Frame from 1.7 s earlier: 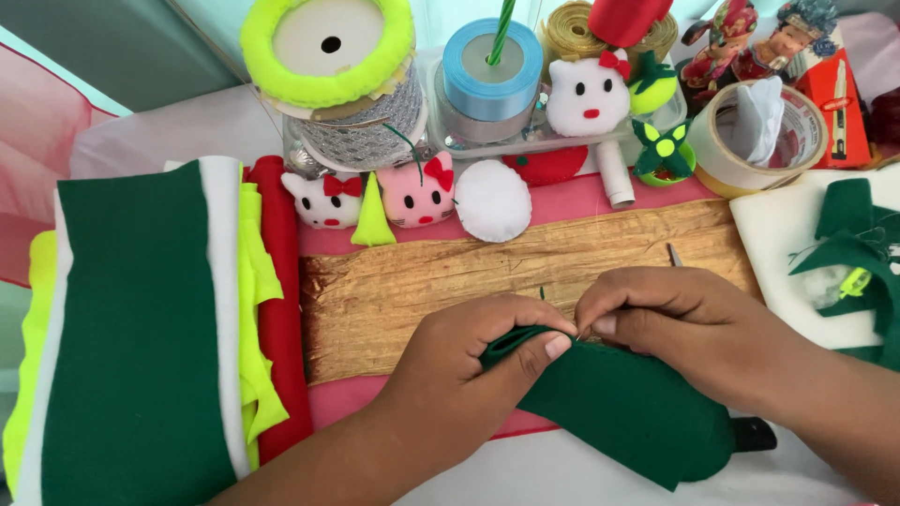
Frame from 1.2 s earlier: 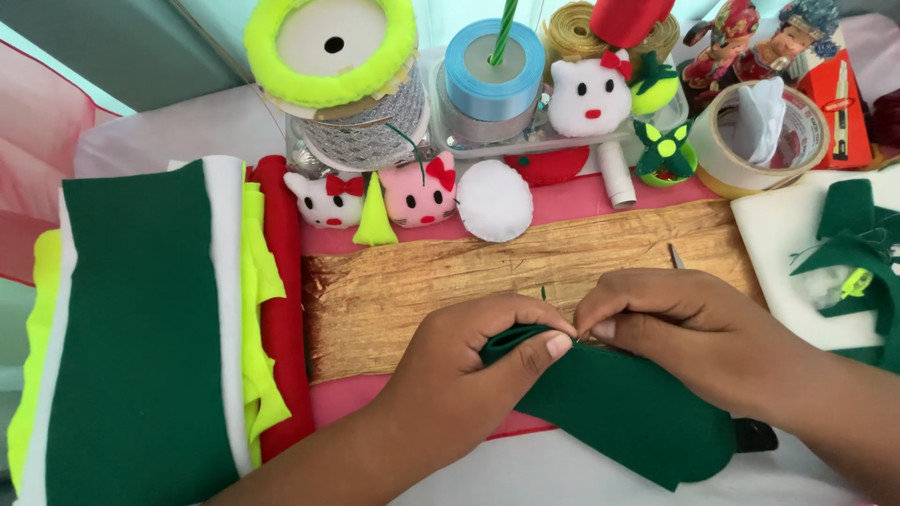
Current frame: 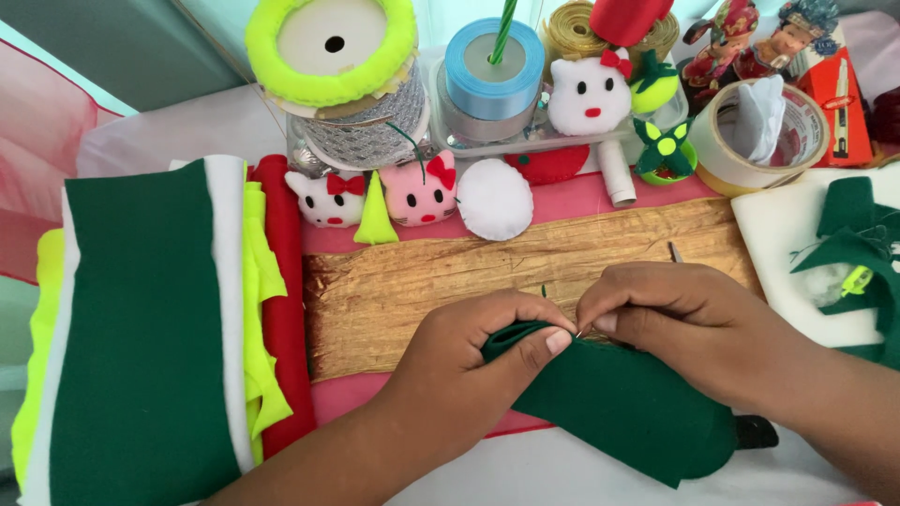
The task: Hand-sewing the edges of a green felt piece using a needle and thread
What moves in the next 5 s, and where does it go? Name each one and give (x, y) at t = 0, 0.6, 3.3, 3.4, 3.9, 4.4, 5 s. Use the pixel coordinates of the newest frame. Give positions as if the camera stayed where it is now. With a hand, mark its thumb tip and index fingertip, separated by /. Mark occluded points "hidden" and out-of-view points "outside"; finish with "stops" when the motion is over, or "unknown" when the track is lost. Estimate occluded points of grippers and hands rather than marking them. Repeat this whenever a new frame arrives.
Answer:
folded green felt piece with rounded end: (620, 401) (620, 402) (602, 366) (602, 363) (558, 367) stops
left hand: (561, 335)/(573, 332) (562, 336)/(572, 334) (532, 311)/(541, 310) (529, 307)/(539, 305) (544, 312)/(535, 322) (542, 312)/(539, 315) (543, 316)/(543, 318)
right hand: (602, 315)/(575, 332) (599, 319)/(575, 337) (868, 268)/(811, 287) (732, 299)/(698, 290) (586, 338)/(576, 349) stops

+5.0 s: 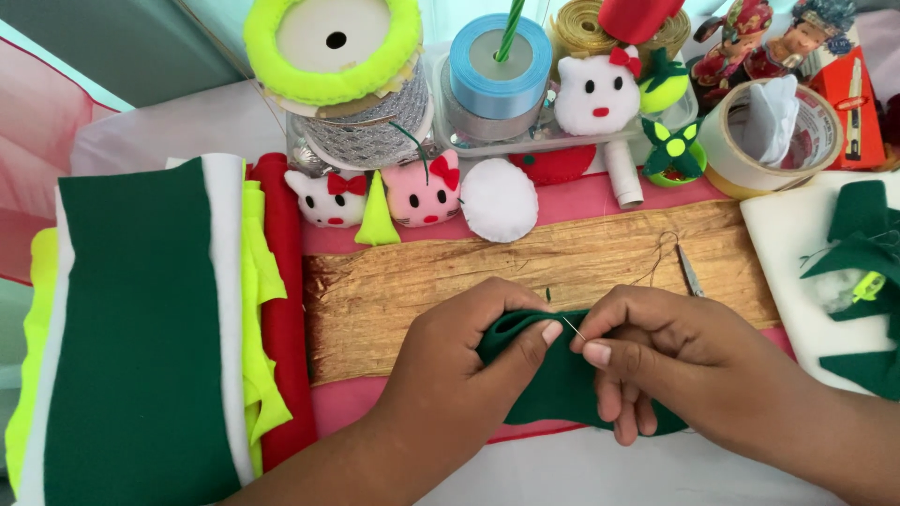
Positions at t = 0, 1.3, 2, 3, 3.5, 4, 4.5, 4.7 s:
folded green felt piece with rounded end: (565, 377) (607, 360) (604, 362) (616, 377) (616, 389) (616, 408) (618, 390) (619, 385)
sewing needle with dark thread: (575, 329) (583, 352) (581, 355) (821, 106) outside (798, 162) (657, 284) (600, 334)
left hand: (547, 326)/(547, 327) (546, 333)/(549, 313) (560, 330)/(562, 325) (554, 339)/(563, 333) (555, 342)/(561, 338) (570, 353)/(575, 352) (570, 346)/(580, 344) (568, 338)/(576, 335)
right hand: (589, 348)/(578, 359) (597, 417)/(593, 304) (583, 401)/(579, 320) (867, 65)/(846, 80) outside outside (640, 309)/(588, 303) (650, 318)/(594, 315)

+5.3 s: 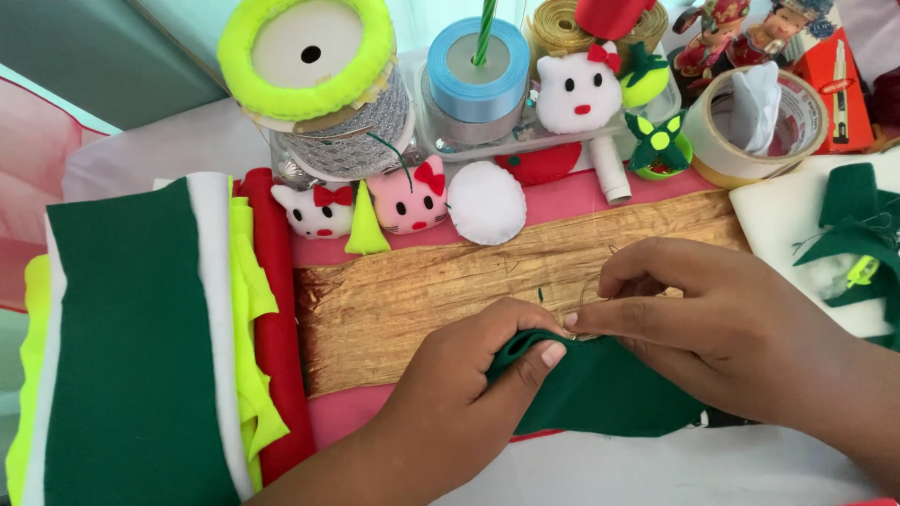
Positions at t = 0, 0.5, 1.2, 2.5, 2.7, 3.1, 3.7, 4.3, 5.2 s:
folded green felt piece with rounded end: (598, 387) (598, 387) (595, 395) (605, 384) (592, 378) (551, 358) (546, 366) (547, 368) (554, 361)
sewing needle with dark thread: hidden hidden (574, 340) hidden hidden (566, 317) (560, 334) stops
left hand: (553, 343)/(566, 334) (553, 345)/(568, 336) (554, 346)/(565, 343) (539, 335)/(543, 325) (528, 326)/(534, 328) (523, 313)/(524, 315) (529, 326)/(530, 333) (526, 330)/(534, 328) (534, 342)/(536, 321)

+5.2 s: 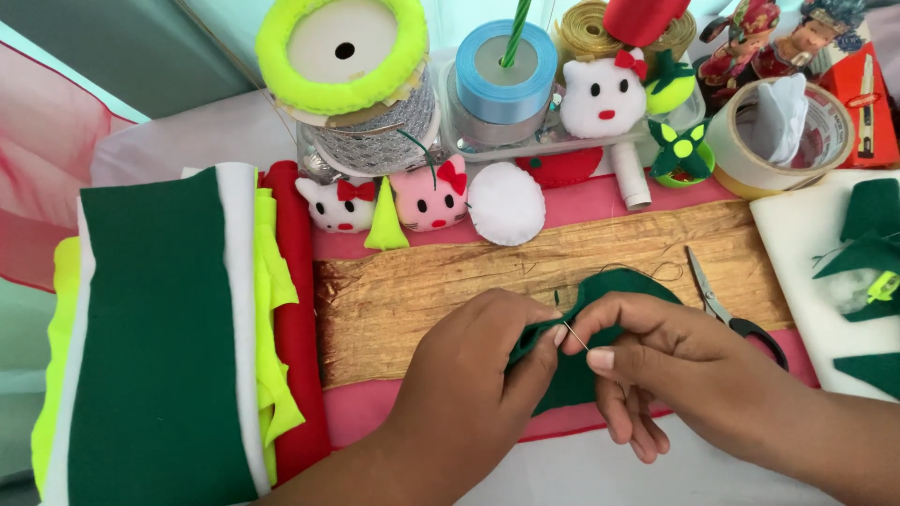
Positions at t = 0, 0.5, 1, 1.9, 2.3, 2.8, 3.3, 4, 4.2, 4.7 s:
folded green felt piece with rounded end: (574, 360) (574, 361) (573, 361) (577, 364) (575, 364) (574, 356) (623, 343) (601, 377) (620, 404) (622, 418)
sewing needle with dark thread: (577, 337) (578, 337) (578, 336) (579, 337) (578, 334) (586, 344) (599, 362) (574, 306) (596, 320) hidden
left hand: (555, 340)/(556, 319) (551, 339)/(556, 322) (552, 337)/(559, 326) (559, 341)/(556, 326) (562, 338)/(554, 330) (558, 336)/(557, 315) (578, 354)/(577, 334) (560, 339)/(567, 320) (576, 358)/(591, 339) (585, 372)/(590, 359)
right hand: (592, 353)/(569, 355) (594, 357)/(567, 354) (595, 355)/(566, 352) (593, 356)/(574, 358) (592, 350)/(578, 359) (588, 384)/(575, 336) (606, 415)/(608, 277) (614, 326)/(600, 326) (603, 335)/(569, 337) (621, 326)/(600, 328)

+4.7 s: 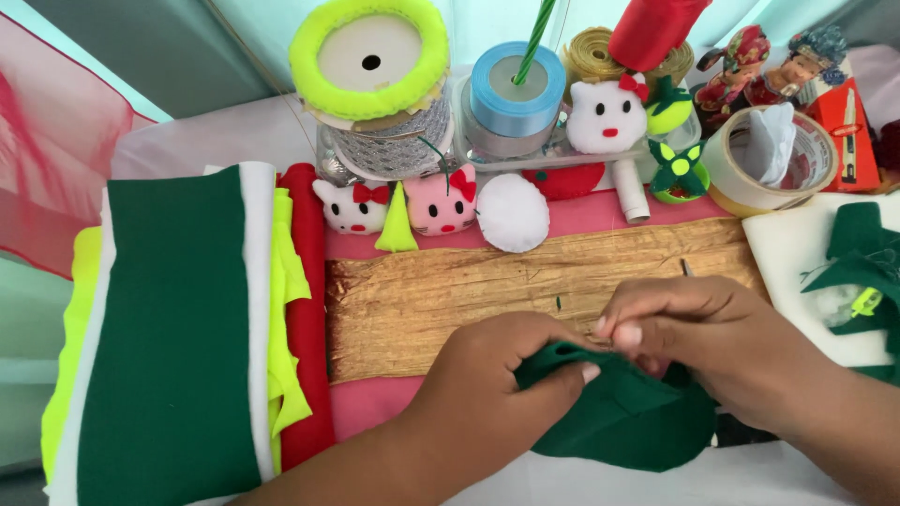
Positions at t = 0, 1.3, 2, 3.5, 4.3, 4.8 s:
folded green felt piece with rounded end: (622, 412) (561, 381) (561, 364) (589, 349) (568, 335) (570, 358)
left hand: (587, 368)/(592, 357) (543, 315)/(545, 298) (525, 292)/(532, 287) (520, 284)/(532, 278) (506, 278)/(514, 289) (525, 296)/(535, 294)

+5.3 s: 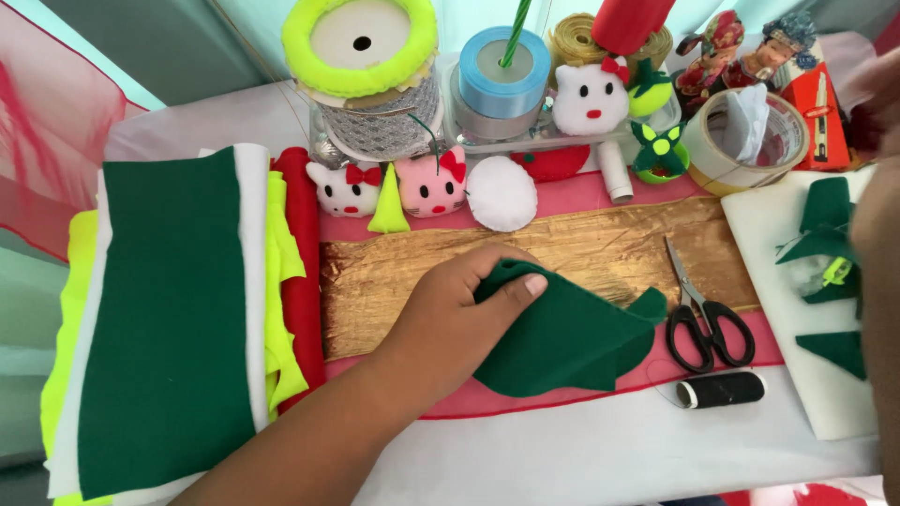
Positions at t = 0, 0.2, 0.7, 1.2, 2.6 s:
left hand: (537, 279)/(542, 277) (549, 292)/(558, 288) (561, 293)/(568, 292) (558, 294)/(564, 295) (550, 290)/(558, 294)
right hand: (853, 90)/(826, 103) (659, 235)/(645, 235) (626, 281)/(590, 274) (617, 277)/(581, 273) (607, 283)/(574, 284)

